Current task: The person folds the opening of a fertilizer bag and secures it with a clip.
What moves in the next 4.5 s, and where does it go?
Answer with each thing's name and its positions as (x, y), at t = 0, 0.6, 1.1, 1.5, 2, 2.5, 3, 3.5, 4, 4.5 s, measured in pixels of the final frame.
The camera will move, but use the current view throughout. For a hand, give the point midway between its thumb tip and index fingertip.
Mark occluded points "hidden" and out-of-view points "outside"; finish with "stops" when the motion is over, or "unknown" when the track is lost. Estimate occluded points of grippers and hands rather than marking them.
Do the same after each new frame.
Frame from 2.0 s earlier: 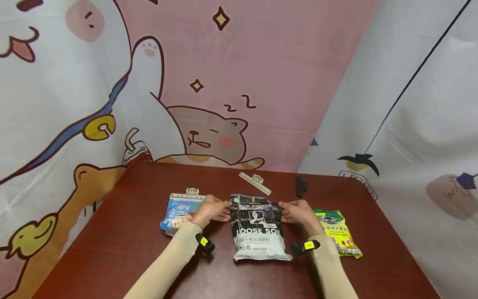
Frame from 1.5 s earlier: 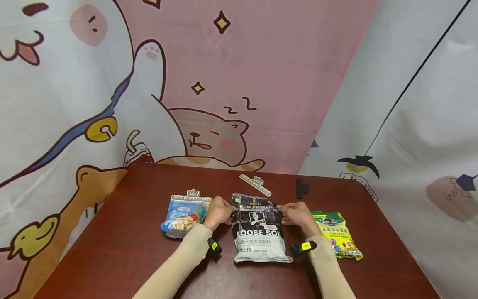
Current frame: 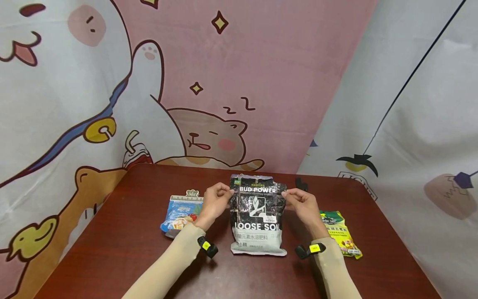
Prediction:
left hand: (237, 192) (237, 187) (237, 187) (236, 190) (237, 182) (239, 189) (240, 188) (240, 191) (240, 193) (245, 192)

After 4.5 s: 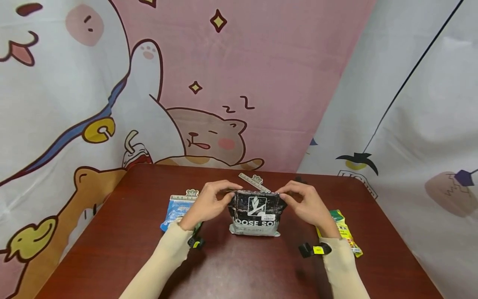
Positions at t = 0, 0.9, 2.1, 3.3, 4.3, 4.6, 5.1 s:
left hand: (245, 192) (263, 195) (256, 197) (246, 196) (240, 196) stops
right hand: (283, 195) (265, 197) (270, 198) (278, 200) (284, 201) (284, 201) (290, 202)

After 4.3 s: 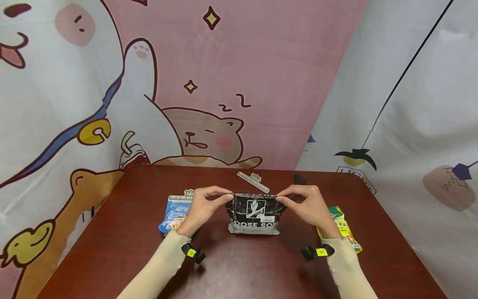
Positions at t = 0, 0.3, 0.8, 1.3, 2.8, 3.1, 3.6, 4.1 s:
right hand: (282, 199) (282, 199) (288, 200) (287, 200) (274, 177) (269, 177) (263, 178) (259, 178)

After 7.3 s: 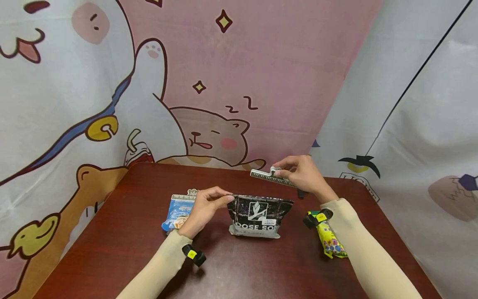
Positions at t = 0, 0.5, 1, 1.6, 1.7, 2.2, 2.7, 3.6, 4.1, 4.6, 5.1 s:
wide silver metal clip: (271, 176) (269, 180) (264, 189) (258, 196) (257, 197) (253, 199) (252, 199) (258, 196) (260, 196) (261, 196) (260, 191)
right hand: (279, 171) (279, 175) (275, 182) (269, 188) (268, 189) (264, 192) (262, 194) (269, 195) (286, 202) (288, 203) (286, 198)

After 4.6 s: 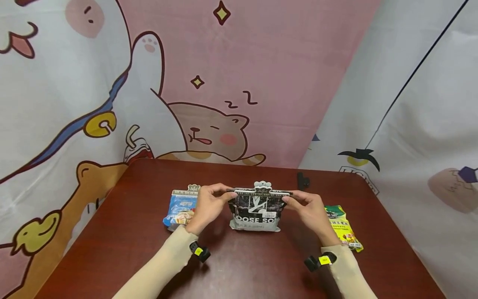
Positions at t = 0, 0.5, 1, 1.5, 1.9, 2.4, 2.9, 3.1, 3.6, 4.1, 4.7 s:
black and white fertilizer bag: (256, 210) (255, 209) (253, 211) (251, 212) (249, 216) stops
wide silver metal clip: (261, 190) (260, 186) (257, 182) (254, 185) (251, 189) stops
left hand: (242, 193) (241, 187) (240, 185) (239, 187) (235, 193) (235, 193) (235, 193) (237, 194) (249, 182) (282, 186) (310, 203)
right hand: (288, 197) (286, 192) (282, 191) (278, 192) (275, 196) (274, 200) (274, 200) (276, 199) (291, 190) (319, 191) (346, 199)

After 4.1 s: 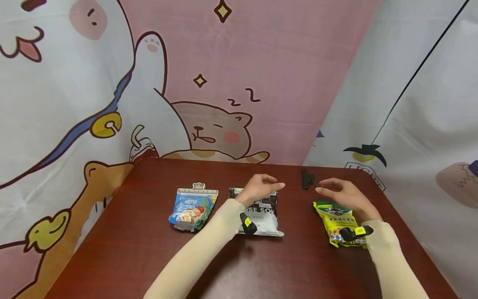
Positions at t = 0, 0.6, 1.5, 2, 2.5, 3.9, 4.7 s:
yellow and green fertilizer bag: (340, 224) (340, 224) (340, 224) (340, 225) (339, 224) (324, 208) (319, 208)
left hand: (286, 183) (315, 200) (325, 209) (324, 209) (323, 209) (313, 195) (310, 200)
right hand: (324, 187) (352, 195) (359, 206) unknown

